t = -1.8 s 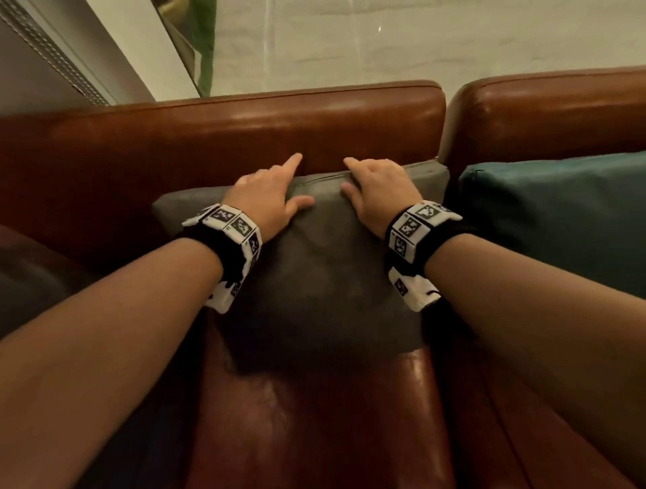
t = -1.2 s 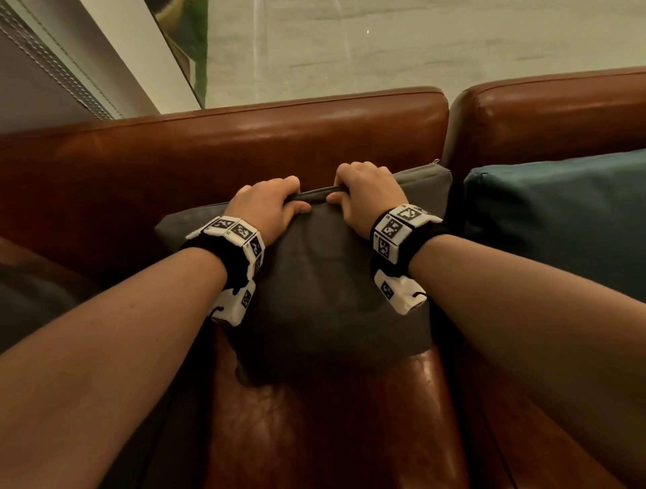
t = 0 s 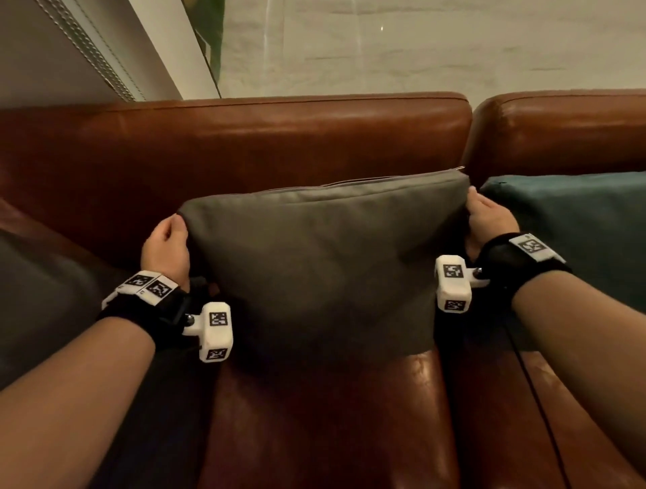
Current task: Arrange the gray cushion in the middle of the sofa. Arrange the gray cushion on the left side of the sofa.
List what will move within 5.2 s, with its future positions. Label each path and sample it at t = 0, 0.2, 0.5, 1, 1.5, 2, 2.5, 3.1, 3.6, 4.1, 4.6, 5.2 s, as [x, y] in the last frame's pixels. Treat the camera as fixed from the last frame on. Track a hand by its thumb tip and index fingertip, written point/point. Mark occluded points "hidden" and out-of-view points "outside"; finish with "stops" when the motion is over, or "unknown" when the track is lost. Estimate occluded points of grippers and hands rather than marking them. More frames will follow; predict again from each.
gray square cushion: [325, 267] [325, 270] [331, 255] [330, 259] [333, 257] [331, 254] [335, 250] [336, 255] [336, 262] [331, 265] [341, 260] [341, 260]
gray square cushion: [66, 348] [66, 348] [66, 348] [66, 348] [66, 348] [66, 348] [66, 348] [66, 348] [66, 348] [66, 348] [66, 348] outside
left hand: [176, 211]/[186, 215] [177, 214]/[188, 221] [171, 195]/[184, 210] [304, 276]/[300, 232] [341, 255]/[340, 210] [206, 197]/[205, 193] [312, 248]/[320, 211] [337, 231]/[331, 188] [342, 189]/[330, 185] [222, 188]/[213, 195] [172, 300]/[168, 263] outside
right hand: [460, 182]/[446, 193] [458, 183]/[455, 193] [483, 174]/[477, 177] [327, 307]/[315, 267] [361, 245]/[355, 203] [450, 179]/[462, 161] [341, 321]/[325, 290] [382, 237]/[385, 195] [364, 176]/[366, 180] [446, 183]/[443, 179] [364, 258]/[348, 230] outside

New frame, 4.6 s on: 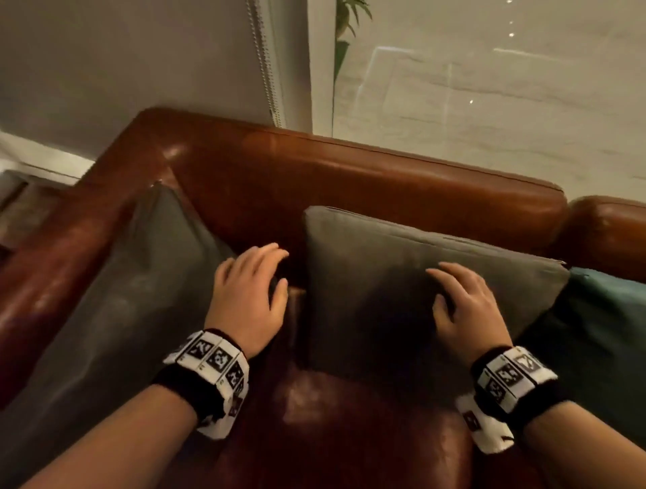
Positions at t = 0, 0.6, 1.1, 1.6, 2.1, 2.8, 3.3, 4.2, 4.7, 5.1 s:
gray square cushion: [121, 333] [94, 373] [108, 386] [130, 373] [123, 389] [101, 416] [94, 420] [89, 406] [101, 407] [116, 393]
left hand: [284, 282]/[286, 254] outside outside [59, 401]/[9, 386] [3, 421]/outside outside outside [23, 459]/outside [52, 431]/[8, 412] [117, 395]/[80, 368]
right hand: [439, 299]/[430, 272] [155, 211]/[173, 192] [163, 227]/[175, 199] [135, 264]/[122, 236] [135, 264]/[132, 258] [118, 255]/[105, 261] [83, 279]/[75, 271] [133, 298]/[114, 265] [157, 332]/[132, 301] [173, 357]/[170, 318]

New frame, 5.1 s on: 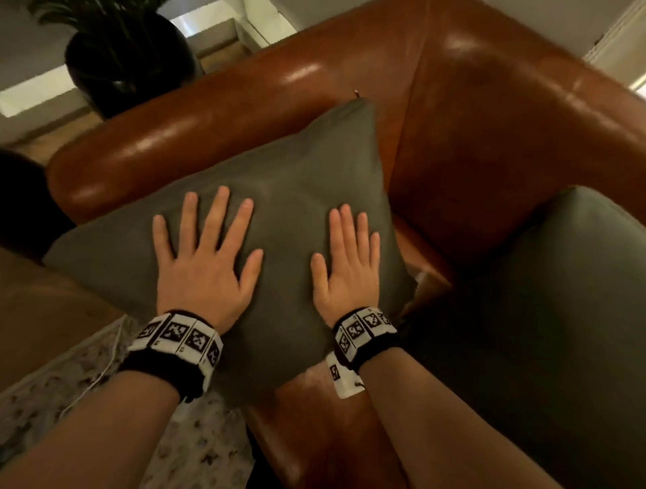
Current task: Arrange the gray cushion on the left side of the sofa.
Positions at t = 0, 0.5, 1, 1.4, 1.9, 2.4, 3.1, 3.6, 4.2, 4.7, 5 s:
gray square cushion: [268, 252] [255, 244] [248, 254] [255, 264] [265, 267] [274, 251] [284, 252] [253, 263] [254, 273] [262, 271] [249, 264]
left hand: [258, 253]/[244, 206] [344, 304]/[352, 257] [279, 343]/[272, 299] [152, 340]/[114, 330] [181, 323]/[156, 315] [232, 365]/[220, 349] [236, 389]/[225, 365] [130, 309]/[125, 292] [77, 219]/[68, 212] [73, 235]/[91, 242] [77, 226]/[57, 210]
right hand: [316, 255]/[334, 214] [324, 198]/[315, 156] [282, 243]/[270, 194] [293, 265]/[289, 217] [92, 234]/[111, 221] [99, 206]/[103, 200] [95, 225]/[102, 221] [137, 196]/[133, 170] [282, 159]/[285, 145] [344, 117]/[343, 120] [317, 96]/[324, 79]

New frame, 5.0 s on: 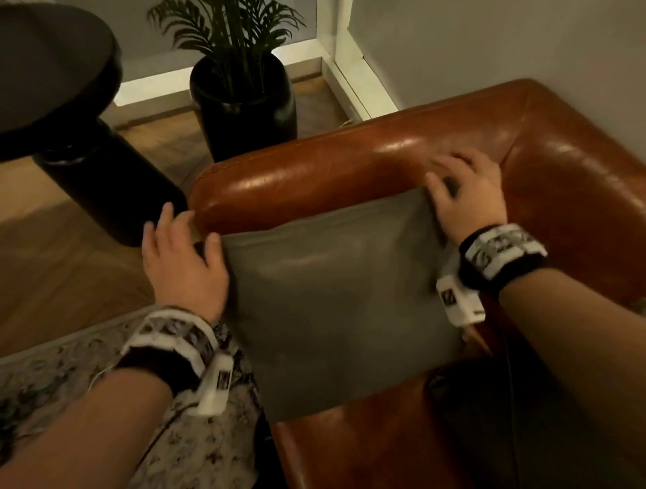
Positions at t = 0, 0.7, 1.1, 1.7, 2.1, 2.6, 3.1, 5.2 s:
gray square cushion: [338, 297] [350, 299] [347, 299] [348, 302] [354, 302] [360, 311] [351, 302] [353, 277]
left hand: [217, 237]/[200, 219] [323, 288]/[314, 243] [356, 263]/[336, 219] [375, 213]/[361, 210] [363, 210]/[355, 206] [355, 226]/[345, 232] [251, 255]/[237, 250] [272, 361]/[269, 353]
right hand: [428, 173]/[434, 158] [429, 228]/[443, 192] [443, 290]/[456, 274] [454, 301]/[451, 287] [482, 256]/[490, 246] [381, 212]/[384, 204] [442, 188]/[445, 184] [469, 280]/[469, 283]

